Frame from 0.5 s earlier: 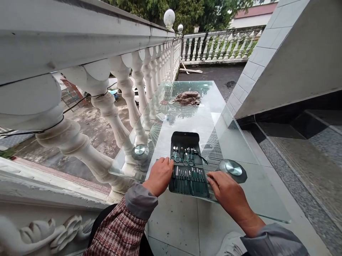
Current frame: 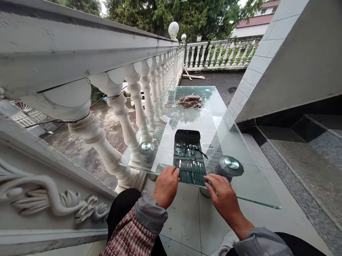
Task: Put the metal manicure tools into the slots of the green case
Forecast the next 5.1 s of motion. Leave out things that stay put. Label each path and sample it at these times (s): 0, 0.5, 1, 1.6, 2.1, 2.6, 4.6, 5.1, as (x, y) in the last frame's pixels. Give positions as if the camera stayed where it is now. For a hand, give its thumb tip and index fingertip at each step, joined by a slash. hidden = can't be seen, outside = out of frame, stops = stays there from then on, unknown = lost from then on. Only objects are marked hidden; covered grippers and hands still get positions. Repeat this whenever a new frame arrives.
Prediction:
dark green manicure case: (189, 158) (188, 159) (189, 158) (191, 161) (193, 165) stops
left hand: (177, 178)/(179, 171) (179, 179)/(175, 170) (181, 185)/(183, 175) (181, 187)/(184, 179) (198, 199)/(200, 190) (213, 216)/(219, 202) (210, 211)/(218, 200) (209, 209)/(218, 200)
right hand: (208, 183)/(204, 178) (204, 186)/(199, 179) (203, 188)/(199, 181) (208, 194)/(201, 187) (225, 190)/(220, 181) (214, 171)/(208, 170) (242, 206)/(229, 192) (206, 166)/(202, 169)

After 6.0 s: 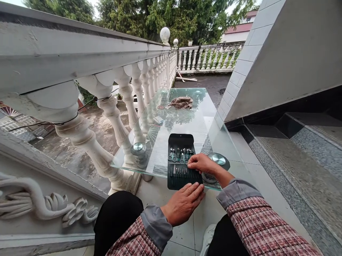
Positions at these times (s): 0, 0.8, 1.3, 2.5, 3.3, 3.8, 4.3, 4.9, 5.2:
bunch of slim green manicure tools: (193, 174) (192, 172) (191, 171) (191, 167) (210, 172) (210, 172) hidden hidden hidden
left hand: (195, 204)/(205, 194) (195, 206)/(205, 193) (197, 205)/(203, 197) (200, 199)/(201, 195) (202, 197)/(203, 195) (202, 199)/(202, 196) (199, 201)/(204, 195) (199, 208)/(205, 194) (199, 208)/(205, 193)
right hand: (188, 167)/(189, 167) (187, 166)/(190, 166) (188, 165)/(189, 165) (187, 160)/(190, 160) (205, 162)/(209, 163) (209, 157)/(206, 156) (185, 165)/(184, 167) (179, 168)/(181, 168) (180, 167)/(181, 166)

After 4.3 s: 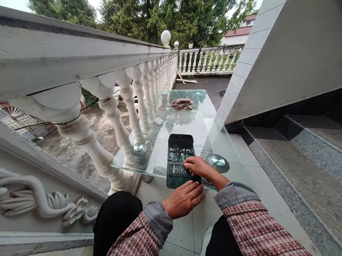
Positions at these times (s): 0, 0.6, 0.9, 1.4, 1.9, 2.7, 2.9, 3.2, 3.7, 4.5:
slim green manicure picks: (186, 174) (184, 173) (184, 170) (189, 162) (207, 174) hidden hidden hidden hidden hidden
slim green-handled metal tool: hidden hidden (180, 174) (180, 174) (180, 174) (182, 171) (198, 166) (201, 169) hidden hidden
left hand: (198, 202)/(204, 196) (198, 209)/(204, 195) stops
right hand: (185, 166)/(183, 168) (179, 168)/(181, 168) (180, 168)/(180, 167) (189, 154)/(191, 152) (205, 165)/(207, 163) (185, 167)/(187, 169) (194, 155)/(194, 159) (194, 156)/(195, 161) (189, 154)/(190, 160) (199, 165)/(201, 169)

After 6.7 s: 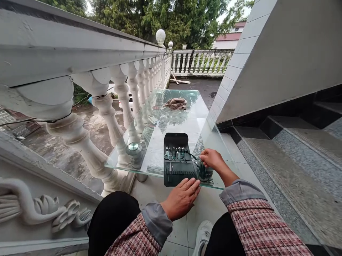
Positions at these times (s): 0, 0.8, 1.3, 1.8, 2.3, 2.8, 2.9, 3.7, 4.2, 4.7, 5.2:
green metal tweezers: (167, 171) (167, 171) (167, 171) (166, 169) (167, 168) (169, 161) (171, 159) (203, 169) hidden hidden hidden
silver nail file: (170, 168) (170, 168) (170, 168) (170, 168) (170, 168) (170, 168) (170, 168) (170, 168) (170, 161) (193, 143) (205, 172)
left hand: (196, 204)/(201, 189) (197, 207)/(201, 189) (193, 208)/(200, 190) (183, 208)/(190, 187) (183, 204)/(190, 186) (185, 210)/(190, 185) (185, 210)/(190, 185) unknown
right hand: (199, 156)/(200, 158) (200, 163)/(198, 162) (174, 162)/(171, 164) (165, 164)/(167, 165) (166, 164)/(167, 164) (169, 155)/(170, 154) (170, 153)/(171, 152) (201, 159)/(200, 159) (169, 160)/(170, 156) (192, 144)/(193, 141) (204, 165)/(203, 162)

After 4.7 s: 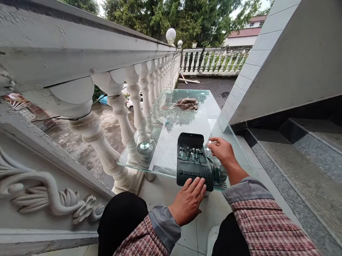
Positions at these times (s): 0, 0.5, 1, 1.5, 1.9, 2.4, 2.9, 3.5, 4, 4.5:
silver nail file: (209, 144) (221, 175) (219, 173) hidden hidden hidden hidden hidden hidden hidden
green cuticle nippers: (204, 156) (204, 156) (204, 156) (202, 152) (202, 151) (211, 145) (207, 141) (209, 143) stops
left hand: (202, 210)/(207, 187) (199, 203)/(204, 185) (204, 202)/(207, 183) (205, 186)/(205, 169) (204, 185)/(204, 168) (204, 184)/(203, 168) (203, 185)/(201, 166) stops
right hand: (206, 145)/(207, 142) (219, 167)/(217, 165) (220, 163)/(218, 162) (206, 154)/(208, 158) (206, 153)/(207, 157) (217, 150)/(218, 155) (206, 143)/(205, 144) (191, 147)/(190, 148) (191, 146)/(190, 148) (190, 146)/(191, 146)

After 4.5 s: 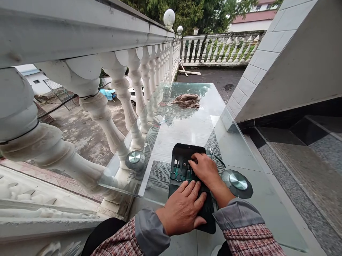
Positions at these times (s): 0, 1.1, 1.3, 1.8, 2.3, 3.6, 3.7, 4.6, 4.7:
dark nail clippers: (194, 164) (216, 162) stops
small green scissors: (189, 173) (189, 173) (189, 173) (189, 173) (189, 176) (213, 161) (213, 162) (212, 165) (212, 165)
right hand: (191, 160)/(191, 159) (216, 153)/(217, 154) (213, 153)/(213, 155) (202, 160)/(201, 162) (200, 184)/(197, 188) (216, 167)/(212, 170) (215, 167)/(212, 170) (185, 179)/(184, 181) (185, 179)/(184, 179)

